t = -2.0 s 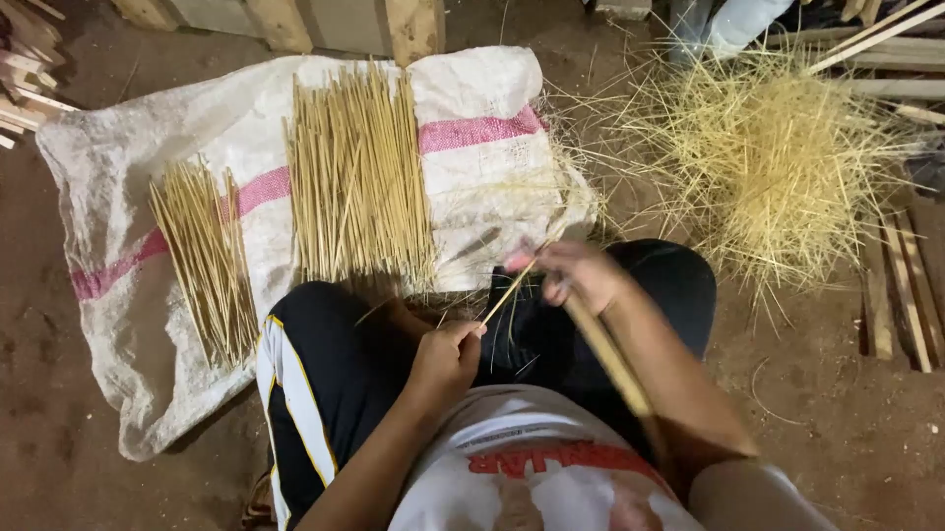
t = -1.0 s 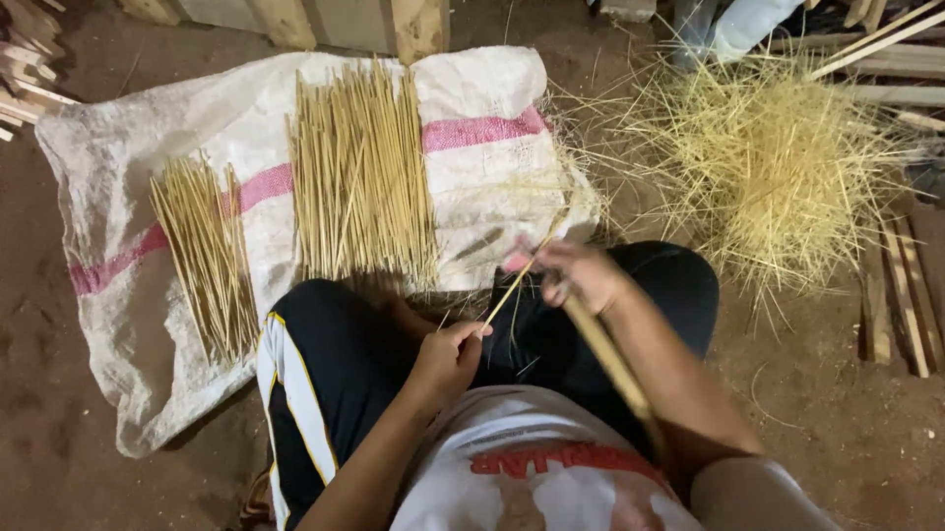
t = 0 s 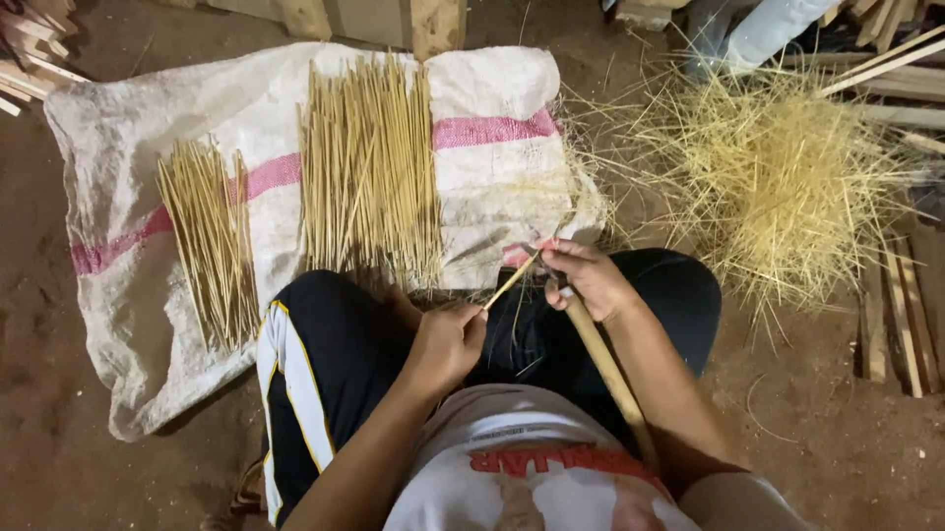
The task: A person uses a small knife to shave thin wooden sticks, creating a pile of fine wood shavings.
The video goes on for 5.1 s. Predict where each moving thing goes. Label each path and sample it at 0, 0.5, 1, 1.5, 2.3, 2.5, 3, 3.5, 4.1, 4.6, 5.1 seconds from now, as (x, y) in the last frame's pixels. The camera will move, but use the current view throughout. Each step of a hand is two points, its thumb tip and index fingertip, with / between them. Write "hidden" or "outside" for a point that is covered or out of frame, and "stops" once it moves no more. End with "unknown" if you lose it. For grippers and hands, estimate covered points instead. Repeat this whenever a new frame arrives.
small knife with long curved wooden handle: (601, 354) (587, 370) (589, 354) (557, 378) (603, 354) (670, 327) (608, 352) (558, 365) (632, 326) (489, 313) (360, 298)
thin wooden stick: (502, 289) (491, 305) (464, 314) (505, 282) (504, 287) (503, 286) (500, 284) (475, 281) (447, 305) (360, 266) (241, 259)
left hand: (484, 316)/(486, 318) (485, 316)/(483, 316) (493, 284)/(499, 269) (484, 314)/(481, 312) (466, 323)/(468, 322) (454, 334)/(457, 333) (459, 324)/(459, 321) (463, 299)/(463, 294) (421, 331)/(419, 330) (354, 283)/(356, 278) (253, 283)/(255, 283)
right hand: (545, 254)/(545, 251) (524, 273)/(524, 273) (559, 236)/(537, 242) (497, 308)/(496, 306) (543, 251)/(547, 250) (635, 194)/(624, 181) (545, 255)/(548, 250) (487, 275)/(489, 276) (576, 204)/(568, 197) (374, 225)/(372, 227) (245, 238)/(244, 236)

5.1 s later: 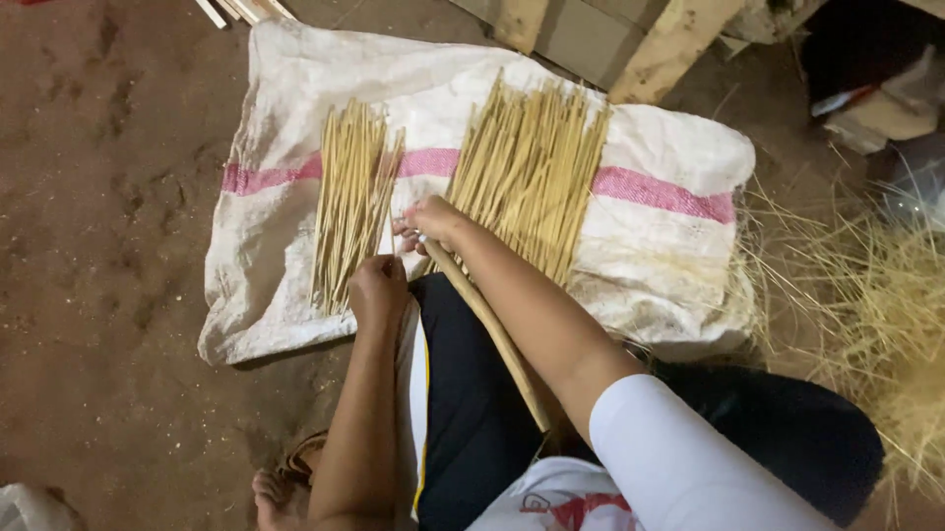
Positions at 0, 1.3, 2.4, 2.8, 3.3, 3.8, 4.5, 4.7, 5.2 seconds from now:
small knife with long curved wooden handle: (481, 313) (740, 442) (847, 493) (714, 486) (684, 480) (669, 484) (727, 477) (805, 470) (776, 469)
thin wooden stick: hidden hidden (684, 367) (680, 360) (670, 364) (667, 365) (660, 368) (675, 368) (675, 371)
left hand: (396, 265)/(396, 265) (592, 203)/(585, 196) (616, 396)/(615, 389) (622, 391)/(622, 386) (619, 389)/(620, 384) (622, 391)/(623, 389) (607, 394)/(612, 402) (607, 395)/(612, 396) (618, 401)/(616, 393)
right hand: (402, 219)/(400, 217) (725, 319)/(726, 320) (869, 336)/(879, 339) (680, 362)/(680, 361) (644, 382)/(648, 380) (634, 383)/(633, 379) (690, 352)/(675, 349) (836, 323)/(828, 327) (765, 329)/(764, 331)

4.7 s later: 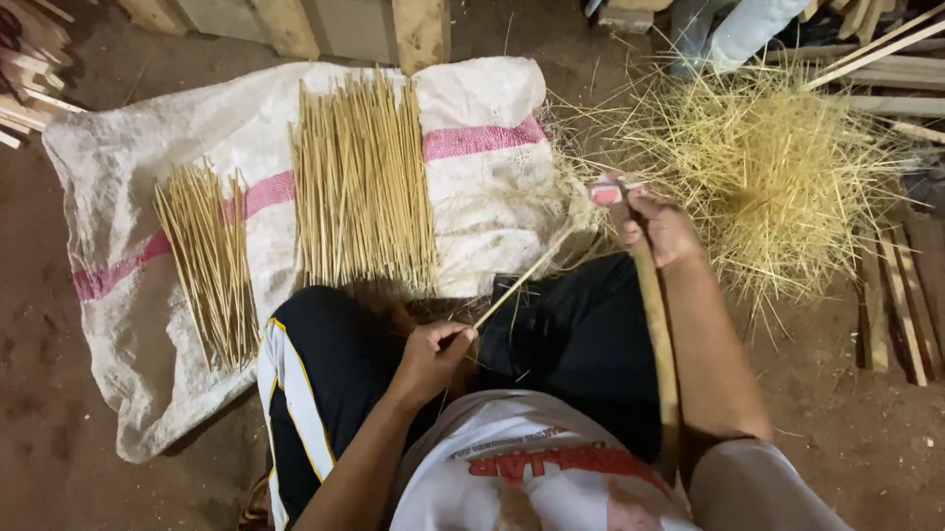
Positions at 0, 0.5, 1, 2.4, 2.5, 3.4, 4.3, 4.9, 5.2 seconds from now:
small knife with long curved wooden handle: (659, 324) (637, 334) (575, 366) (613, 356) (589, 384) (631, 353) (583, 390) (622, 351) (599, 362)
thin wooden stick: (515, 286) (514, 289) (475, 301) (504, 298) (504, 302) (527, 270) (513, 291) (514, 297) (511, 300)
left hand: (467, 334)/(476, 334) (476, 335)/(476, 330) (469, 318)/(465, 315) (492, 315)/(496, 304) (498, 316)/(498, 309) (420, 303)/(425, 280) (486, 328)/(485, 329) (484, 335)/(490, 340) (482, 338)/(489, 329)
right hand: (634, 194)/(632, 199) (586, 222)/(588, 224) (516, 272)/(517, 268) (562, 243)/(563, 241) (525, 292)/(527, 291) (590, 250)/(596, 248) (508, 293)/(508, 290) (562, 245)/(564, 237) (531, 267)/(525, 267)

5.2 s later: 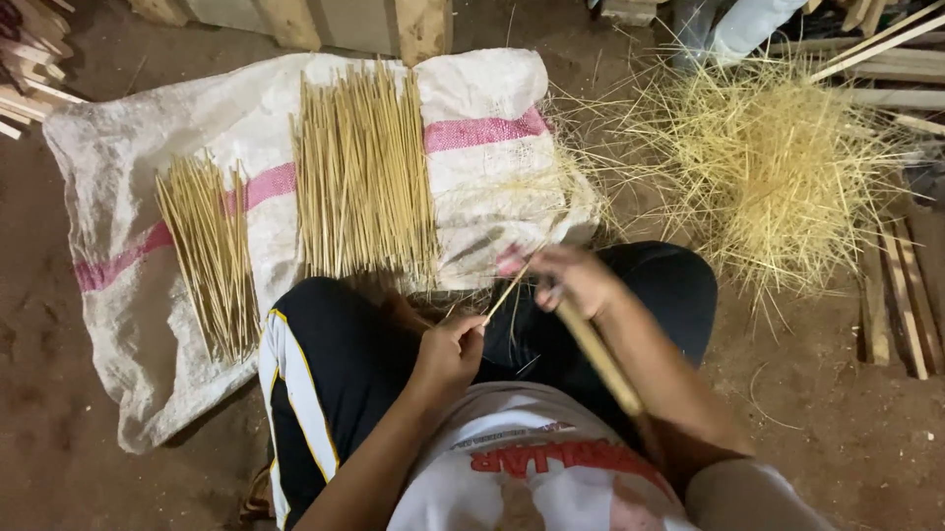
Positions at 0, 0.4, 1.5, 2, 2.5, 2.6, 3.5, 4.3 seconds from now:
small knife with long curved wooden handle: (596, 354) (567, 379) (597, 366) (584, 360) (601, 342) (573, 363) (591, 343) (573, 311)
thin wooden stick: (508, 292) (508, 284) (503, 298) (483, 301) (479, 307) (478, 304) (455, 309) (402, 272)
left hand: (479, 330)/(487, 320) (479, 330)/(486, 321) (472, 336)/(490, 325) (474, 316)/(476, 313) (473, 321)/(475, 320) (474, 317)/(475, 313) (418, 347)/(420, 342) (376, 322)/(378, 320)
right hand: (529, 259)/(523, 259) (502, 308)/(502, 304) (529, 274)/(528, 272) (518, 263)/(521, 266) (549, 242)/(551, 240) (513, 272)/(518, 269) (522, 253)/(527, 249) (504, 204)/(507, 197)

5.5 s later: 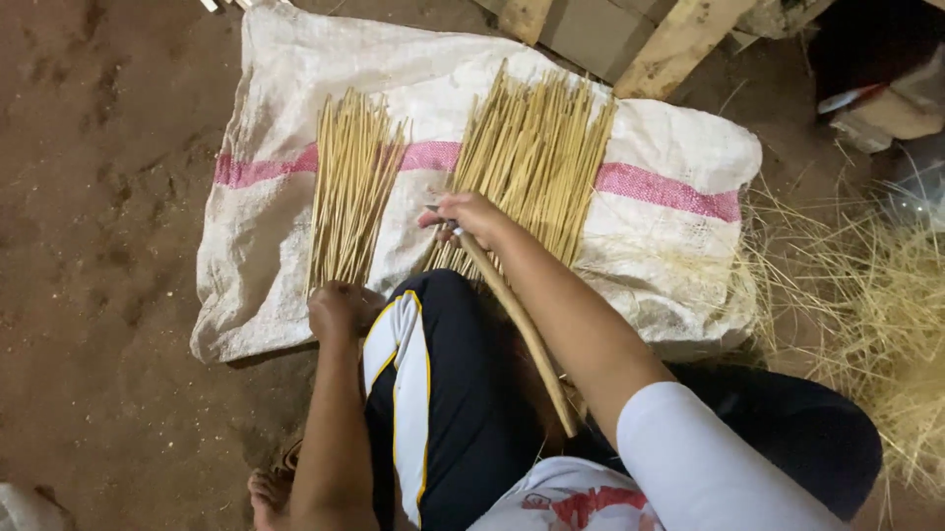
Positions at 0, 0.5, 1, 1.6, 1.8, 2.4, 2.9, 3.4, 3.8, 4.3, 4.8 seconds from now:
small knife with long curved wooden handle: (515, 313) (621, 352) (705, 397) (770, 418) (866, 497) (817, 470) (792, 498) outside (748, 511) (696, 510) outside
thin wooden stick: hidden hidden hidden hidden hidden hidden (672, 357) (746, 380) (723, 373) (668, 385) (679, 393)
left hand: (351, 290)/(348, 292) (683, 299)/(668, 298) (775, 359)/(734, 351) (712, 355)/(699, 335) (540, 228)/(519, 216) (578, 199)/(587, 195) (660, 378)/(648, 372) (648, 413)/(647, 400) (645, 413)/(641, 402) (626, 409)/(623, 406) (635, 425)/(633, 415)
right hand: (439, 210)/(435, 206) (700, 240)/(686, 237) (787, 355)/(760, 375) (827, 326)/(819, 322) (914, 330)/(864, 374) (821, 343)/(803, 346) (792, 365)/(770, 338) (807, 384)/(835, 411) (719, 369)/(714, 369) (652, 404)/(647, 384) (677, 409)/(670, 390)

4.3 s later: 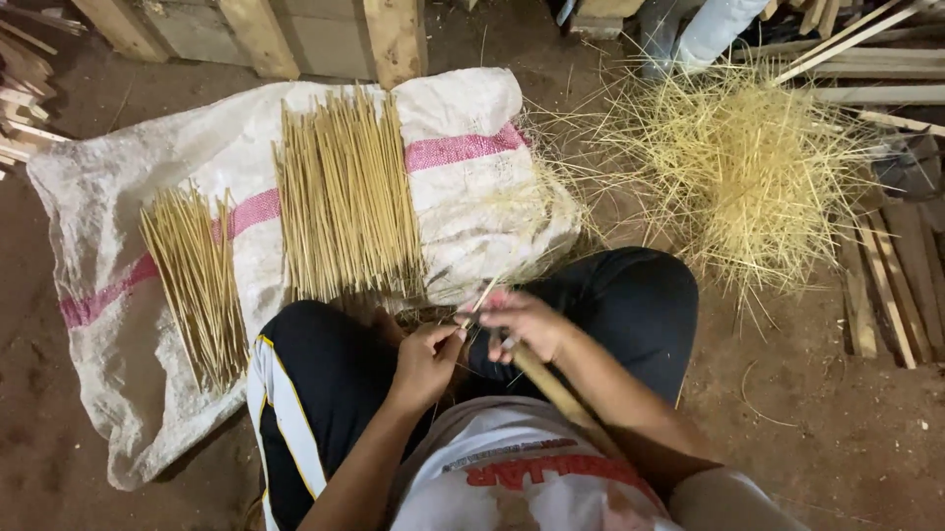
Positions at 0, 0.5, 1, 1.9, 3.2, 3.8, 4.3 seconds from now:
small knife with long curved wooden handle: (546, 383) (569, 388) (644, 344) (582, 372) (598, 357) (591, 361) (558, 375)
thin wooden stick: (486, 295) (498, 297) (512, 284) (501, 290) (495, 292) (492, 294) (474, 306)
right hand: (477, 317)/(472, 304) (494, 311)/(488, 298) (594, 210)/(598, 207) (512, 288)/(507, 282) (533, 262)/(540, 257) (522, 271)/(517, 265) (495, 299)/(498, 292)

